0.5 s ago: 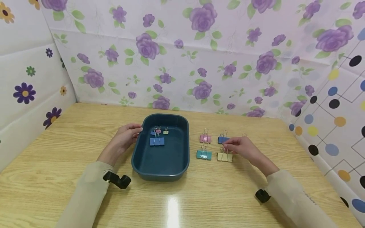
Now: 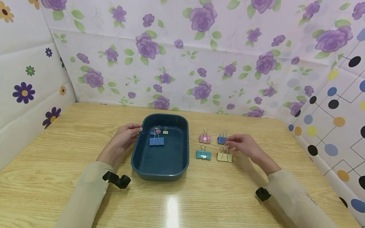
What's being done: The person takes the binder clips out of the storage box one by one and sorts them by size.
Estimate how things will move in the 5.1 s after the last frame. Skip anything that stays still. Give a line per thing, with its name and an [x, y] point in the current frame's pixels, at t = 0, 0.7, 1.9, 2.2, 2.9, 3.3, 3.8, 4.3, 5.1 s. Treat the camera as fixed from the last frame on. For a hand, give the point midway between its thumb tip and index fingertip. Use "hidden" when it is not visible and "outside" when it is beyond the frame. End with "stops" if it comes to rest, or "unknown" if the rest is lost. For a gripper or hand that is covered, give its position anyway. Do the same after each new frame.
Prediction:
large blue binder clip: [157, 141] [157, 141] [157, 141] [157, 141] [157, 141] [155, 142] [154, 136] [165, 123] [204, 132]
right hand: [222, 140] [209, 109] [155, 112] [155, 117] [154, 128] [154, 129] [153, 124] [163, 111] [200, 120]

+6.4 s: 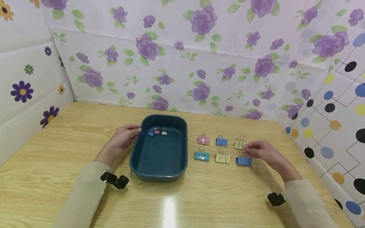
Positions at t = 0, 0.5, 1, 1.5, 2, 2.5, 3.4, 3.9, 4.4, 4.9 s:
right hand: [241, 147] [240, 145] [232, 130] [211, 111] [184, 98] [166, 106] [163, 122] [162, 125] [161, 128] [160, 125]

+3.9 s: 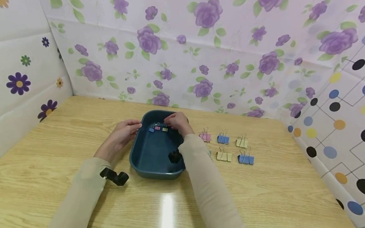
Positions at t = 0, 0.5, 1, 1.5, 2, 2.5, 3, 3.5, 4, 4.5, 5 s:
small yellow binder clip: [165, 129] [165, 131] [163, 127] [159, 117] [178, 124] [197, 143] [201, 162] [202, 170] stops
right hand: [163, 121] [162, 125] [160, 122] [156, 111] [173, 118] [193, 137] [198, 155] [199, 163] [200, 164] [204, 150] [201, 125]

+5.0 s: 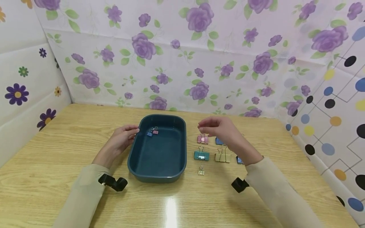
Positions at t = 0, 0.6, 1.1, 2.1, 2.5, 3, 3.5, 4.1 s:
small pink binder clip: [155, 132] [155, 132] [155, 132] [155, 132] [155, 132] [154, 133] [155, 130] [155, 115]
right hand: [197, 127] [173, 108] [155, 109] [155, 122] [155, 126] [153, 128] [154, 125] [153, 111]

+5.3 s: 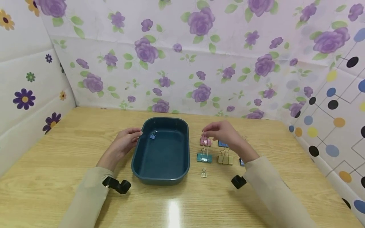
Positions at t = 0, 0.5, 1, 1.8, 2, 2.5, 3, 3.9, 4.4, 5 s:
small pink binder clip: [204, 139] [215, 162] [226, 175] stops
right hand: [200, 132] [212, 156] [222, 167] [223, 170] [223, 168] [223, 143] [207, 120] [164, 99] [155, 112] [151, 127]

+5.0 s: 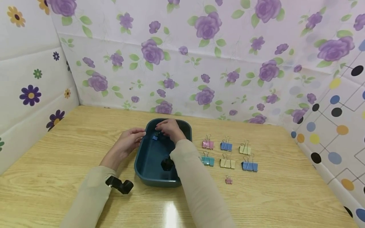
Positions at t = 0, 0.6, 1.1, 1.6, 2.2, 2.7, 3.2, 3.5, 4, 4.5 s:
small blue binder clip: [155, 137] [154, 138] [154, 135] [157, 127] [179, 129] [200, 145] [226, 161] [240, 171] [252, 179] [251, 181]
right hand: [154, 128] [154, 133] [153, 130] [156, 122] [177, 124] [196, 139] [223, 154] [234, 163] [246, 171] [246, 174]

